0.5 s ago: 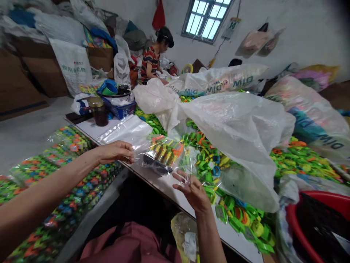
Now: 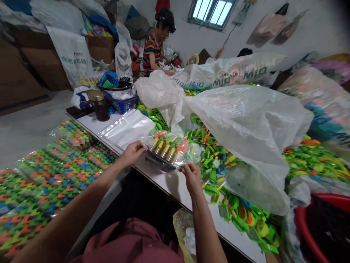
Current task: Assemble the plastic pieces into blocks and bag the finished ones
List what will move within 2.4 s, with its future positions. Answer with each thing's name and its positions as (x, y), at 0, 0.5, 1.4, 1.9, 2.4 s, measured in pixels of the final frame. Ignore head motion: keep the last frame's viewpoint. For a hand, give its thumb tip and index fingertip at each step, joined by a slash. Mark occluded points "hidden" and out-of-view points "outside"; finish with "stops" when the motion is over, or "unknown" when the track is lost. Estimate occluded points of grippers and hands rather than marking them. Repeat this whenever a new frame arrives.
clear plastic bag: (168, 150) (171, 147) (183, 153) (156, 191) (113, 190)
block of colorful toy watches: (167, 148) (172, 146) (180, 153) (156, 193) (103, 196)
black grid tray: (162, 161) (169, 160) (172, 167) hidden hidden
left hand: (146, 148)/(145, 149) (157, 151)/(153, 151) (184, 149)/(181, 143) (149, 179)/(142, 183) (94, 184)/(92, 191)
right hand: (182, 163)/(181, 165) (177, 161)/(175, 158) (177, 181)/(171, 178) unknown

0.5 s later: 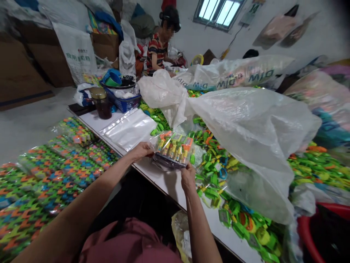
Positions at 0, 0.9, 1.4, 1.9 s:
clear plastic bag: (172, 148) (184, 155) (156, 192) (112, 189)
block of colorful toy watches: (174, 148) (182, 155) (156, 195) (102, 195)
black grid tray: (170, 161) (173, 169) hidden hidden
left hand: (158, 152)/(154, 152) (186, 151)/(183, 144) (149, 179)/(142, 183) (93, 182)/(92, 189)
right hand: (178, 162)/(176, 159) (177, 183)/(171, 179) unknown

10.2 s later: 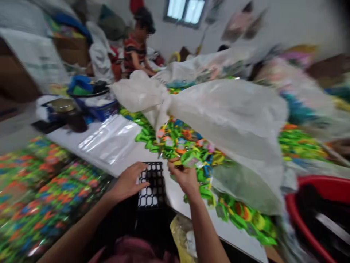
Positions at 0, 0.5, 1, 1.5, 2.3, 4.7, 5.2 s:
black grid tray: (151, 185) (149, 193) (149, 194) (148, 190) (146, 190) hidden (152, 192)
green toy watch: hidden (143, 166) (145, 164) (134, 162) hidden (155, 167) hidden
orange toy watch: hidden hidden hidden hidden hidden (191, 164) (176, 158)
left hand: (147, 183)/(146, 168) (149, 207)/(150, 190) (150, 207)/(150, 190) (145, 199)/(145, 186) (140, 164)/(143, 158) unknown

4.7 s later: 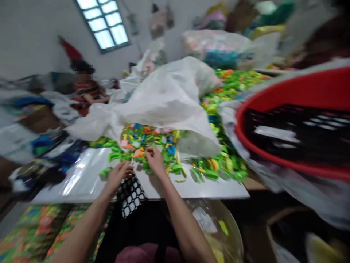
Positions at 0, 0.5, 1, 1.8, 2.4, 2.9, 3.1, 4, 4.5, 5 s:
black grid tray: hidden (115, 195) (113, 195) (113, 197) (109, 197) (105, 194) (111, 197) (109, 194) (111, 194) (115, 190)
green toy watch: hidden (99, 177) (110, 175) hidden hidden hidden hidden hidden hidden hidden
orange toy watch: (139, 153) (118, 157) (119, 172) (102, 174) (100, 172) (84, 172) (84, 172) (84, 172) (84, 172) (88, 171)
green toy watch: hidden hidden hidden (111, 168) (105, 169) (101, 169) stops
green toy watch: hidden hidden hidden hidden hidden (129, 133) (126, 165) (108, 168) (108, 165) (108, 165)
orange toy watch: hidden (120, 151) (120, 151) (120, 151) (120, 151) (120, 151) (120, 151) (124, 150) (128, 152) (118, 175)
right hand: (145, 154)/(143, 152) (120, 169)/(125, 168) (121, 177)/(120, 178) (119, 174)/(121, 175) (120, 173)/(118, 173) (130, 137)/(131, 136) (122, 166)/(124, 168) (129, 148)/(128, 147) (135, 151)/(135, 150) (125, 168)/(126, 169)

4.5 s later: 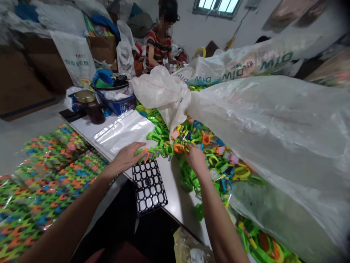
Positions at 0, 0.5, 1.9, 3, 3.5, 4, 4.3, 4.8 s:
black grid tray: (149, 186) (154, 185) (157, 183) (152, 184) (152, 184) (152, 184) (153, 184) (156, 185)
orange toy watch: (179, 148) (164, 169) (146, 170) (136, 163) (136, 163) (136, 163) (137, 161) (138, 158)
blue toy watch: (219, 141) (219, 141) (219, 141) (219, 141) (219, 141) (211, 138) (171, 159) (149, 169)
left hand: (146, 151)/(145, 146) (151, 151)/(152, 145) (148, 151)/(148, 152) (123, 141)/(125, 138) (132, 151)/(133, 141) (137, 145)/(137, 139) (149, 151)/(151, 146) (151, 156)/(153, 148)
right hand: (187, 153)/(184, 150) (171, 166)/(170, 166) (141, 175)/(140, 177) (197, 148)/(195, 149) (233, 148)/(230, 145) (196, 151)/(201, 152) (148, 167)/(153, 170) (144, 170)/(143, 166)

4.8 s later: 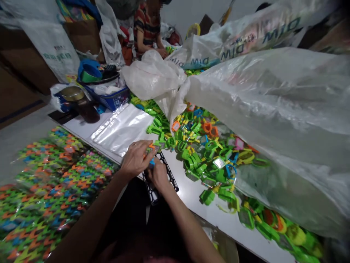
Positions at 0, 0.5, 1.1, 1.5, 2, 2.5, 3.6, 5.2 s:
black grid tray: (161, 178) (156, 175) (155, 177) (151, 176) (155, 176) (156, 178) (153, 179) (153, 176)
blue toy watch: (152, 162) (150, 159) (147, 153) (146, 151) (145, 149) hidden hidden hidden
green toy watch: hidden (180, 134) (164, 160) (151, 149) hidden hidden hidden hidden
green toy watch: hidden hidden hidden hidden (180, 146) (164, 151) (155, 151) hidden
orange toy watch: (207, 127) (207, 127) (207, 127) (207, 127) (207, 127) (207, 127) (207, 127) (157, 147)
left hand: (152, 149)/(153, 141) (146, 143)/(145, 135) (146, 153)/(151, 146) (154, 154)/(153, 144) (152, 149)/(152, 142) (158, 158)/(155, 148) (157, 154)/(159, 144) (162, 154)/(164, 146)
right hand: (146, 164)/(145, 160) (187, 136)/(183, 138) (157, 162)/(154, 160) (149, 159)/(145, 155) (185, 150)/(181, 152) (156, 157)/(157, 156) (152, 157)/(151, 150) (156, 153)/(155, 151)

